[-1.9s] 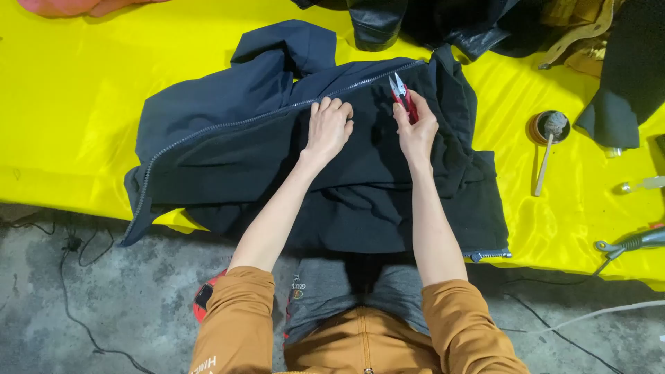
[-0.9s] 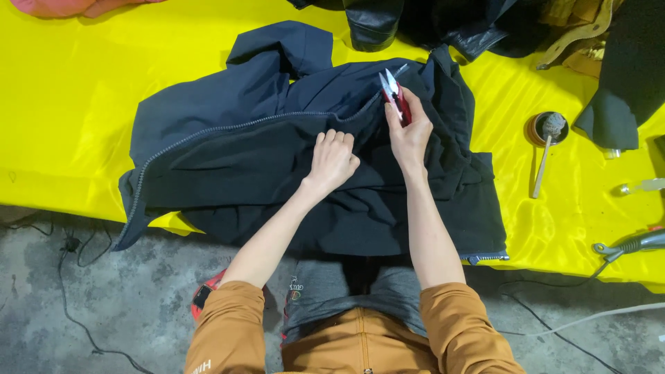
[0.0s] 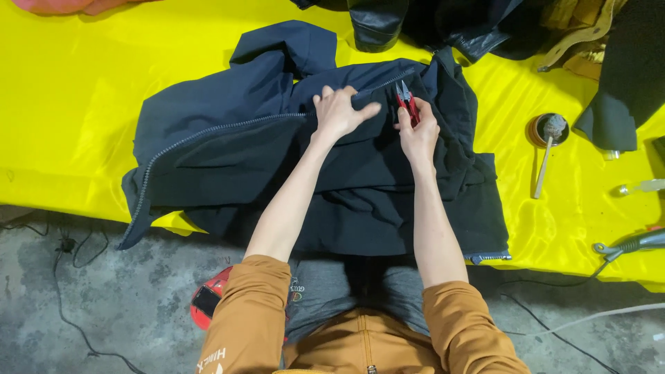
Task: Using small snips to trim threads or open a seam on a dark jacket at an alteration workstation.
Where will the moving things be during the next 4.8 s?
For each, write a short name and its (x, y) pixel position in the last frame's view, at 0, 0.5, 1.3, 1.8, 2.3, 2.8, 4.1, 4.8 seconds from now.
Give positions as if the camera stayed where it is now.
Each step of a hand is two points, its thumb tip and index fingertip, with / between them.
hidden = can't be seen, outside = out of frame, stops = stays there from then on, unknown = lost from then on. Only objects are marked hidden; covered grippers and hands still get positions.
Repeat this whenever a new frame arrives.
red thread snips: (406, 102) (393, 103) (375, 104) (383, 105) (371, 111) (381, 102) (384, 99) (408, 88)
left hand: (380, 105)/(355, 98) (362, 121)/(363, 105) (355, 121)/(353, 105) (356, 109)/(354, 104) (355, 109)/(352, 108) (350, 109)/(349, 109) (346, 105)/(349, 101) (355, 109)/(358, 102)
right hand: (401, 108)/(411, 98) (393, 108)/(396, 100) (371, 117)/(378, 95) (378, 115)/(386, 94) (367, 121)/(372, 97) (379, 114)/(386, 90) (380, 110)/(389, 93) (405, 97)/(415, 80)

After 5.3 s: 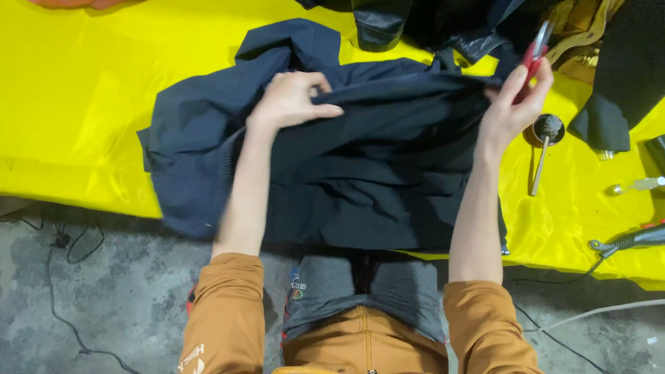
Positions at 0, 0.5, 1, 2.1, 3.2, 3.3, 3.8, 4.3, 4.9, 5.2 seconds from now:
dark navy zippered jacket: (332, 151) (332, 150) (323, 153) (324, 147) (323, 150) (323, 148) (323, 149) stops
red thread snips: (534, 55) (392, 84) (350, 83) (403, 94) (357, 99) (382, 86) (398, 85) (387, 90) (326, 112) (341, 101)
left hand: (342, 108)/(328, 97) (303, 99)/(307, 100) (300, 110)/(301, 107) (295, 105)/(297, 104) stops
right hand: (521, 70)/(536, 57) (390, 96)/(399, 84) (350, 94)/(351, 82) (400, 103)/(406, 89) (357, 109)/(363, 93) (382, 95)/(388, 81) (395, 97)/(403, 83) (384, 101)/(394, 85) (328, 125)/(331, 106) (344, 116)/(350, 98)

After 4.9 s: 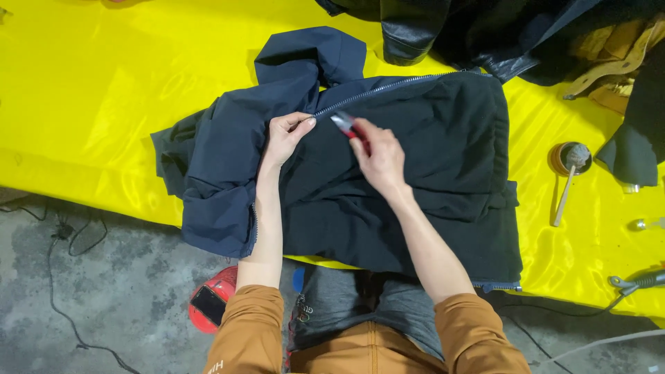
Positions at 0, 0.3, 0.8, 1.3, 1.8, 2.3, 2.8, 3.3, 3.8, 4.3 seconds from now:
red thread snips: (349, 128) (365, 117) (375, 115) (375, 123) (343, 132) (327, 141) (344, 130) (328, 139) (329, 147) (327, 150)
left hand: (317, 118)/(319, 118) (316, 117)/(319, 117) (316, 119)/(319, 118) (310, 115)/(315, 124) (307, 114)/(307, 132) (289, 102)/(315, 126) (283, 103)/(316, 123) (280, 106)/(315, 125) (272, 105)/(312, 120) (278, 104)/(312, 118)
right hand: (351, 141)/(356, 122) (367, 133)/(375, 114) (375, 126)/(380, 112) (374, 132)/(379, 117) (345, 145)/(351, 124) (329, 152)/(332, 132) (346, 142)/(350, 125) (331, 153)/(334, 131) (330, 159)/(332, 137) (329, 161)/(330, 140)

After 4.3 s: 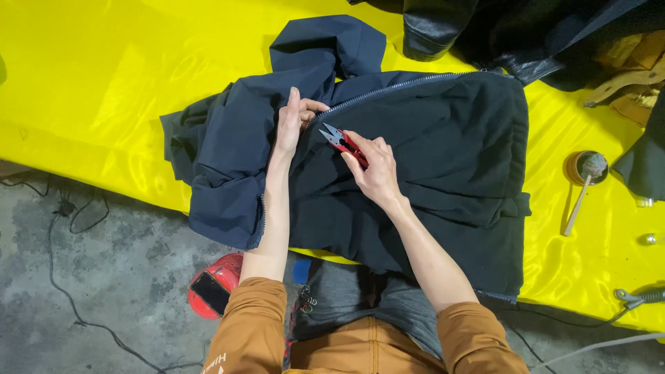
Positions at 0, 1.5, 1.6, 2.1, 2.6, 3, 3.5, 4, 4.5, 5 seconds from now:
dark navy zippered jacket: (345, 164) (345, 163) (345, 164) (347, 161) (354, 159) (354, 158) (354, 158) (360, 177) (373, 181) (371, 170)
red thread snips: (342, 142) (352, 137) (343, 141) (408, 110) (390, 115) (411, 111) (429, 109) (403, 116) (623, 114) (581, 96)
left hand: (294, 92)/(327, 109) (297, 92)/(327, 108) (298, 91)/(328, 107) (330, 111)/(333, 106) (326, 105)/(332, 101) (326, 105)/(332, 102) (327, 107)/(332, 103) (388, 157)/(394, 149) (318, 167)/(322, 150) (322, 83)/(327, 79)
right hand: (344, 155)/(346, 132) (352, 146)/(353, 129) (344, 152)/(347, 131) (404, 122)/(413, 104) (390, 128)/(396, 113) (409, 125)/(419, 111) (422, 121)/(432, 108) (396, 125)/(392, 116) (602, 113)/(600, 113) (578, 95)/(586, 82)

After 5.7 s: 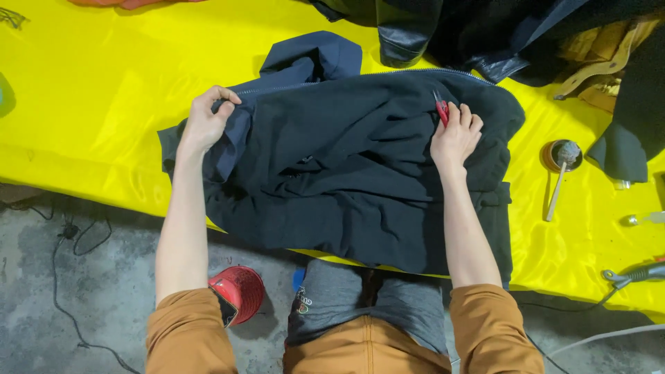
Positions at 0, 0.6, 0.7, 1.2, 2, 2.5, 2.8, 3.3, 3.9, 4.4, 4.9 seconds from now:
dark navy zippered jacket: (343, 159) (351, 149) (354, 156) (352, 164) (359, 159) (355, 159) (356, 159) (358, 162) stops
red thread snips: (442, 109) (588, 107) (578, 117) (435, 123) (480, 84) (428, 110) (423, 110) (431, 110) (405, 109) (411, 111) (350, 133)
left hand: (232, 107)/(240, 103) (166, 60)/(182, 59) (198, 83)/(222, 85) (314, 138)/(312, 133) (322, 130)/(319, 112) (312, 124)/(308, 109) (320, 126)/(320, 112) (359, 149)/(346, 114) (338, 133)/(330, 107) (325, 153)/(307, 112) (326, 166)/(306, 108)
right hand: (442, 119)/(450, 105) (572, 109)/(598, 94) (572, 124)/(574, 110) (435, 135)/(436, 123) (474, 92)/(479, 80) (429, 120)/(434, 96) (426, 122)/(431, 101) (429, 119)/(434, 104) (397, 119)/(394, 104) (405, 114)/(415, 100) (349, 144)/(356, 123)

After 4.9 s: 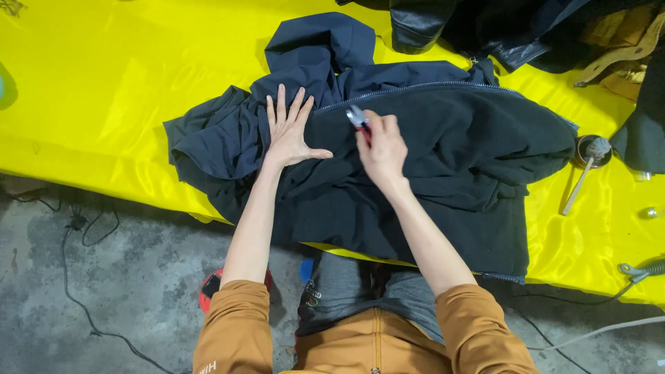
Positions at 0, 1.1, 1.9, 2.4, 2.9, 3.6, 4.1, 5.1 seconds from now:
red thread snips: (359, 123) (354, 129) (359, 129) (382, 123) (403, 118) (408, 117) (412, 118) (425, 112)
right hand: (358, 134)/(366, 112) (353, 141)/(357, 120) (357, 138)/(360, 120) (380, 133)/(386, 115) (397, 127)/(408, 109) (404, 126)/(413, 109) (406, 127)/(415, 111) (420, 122)/(428, 106)

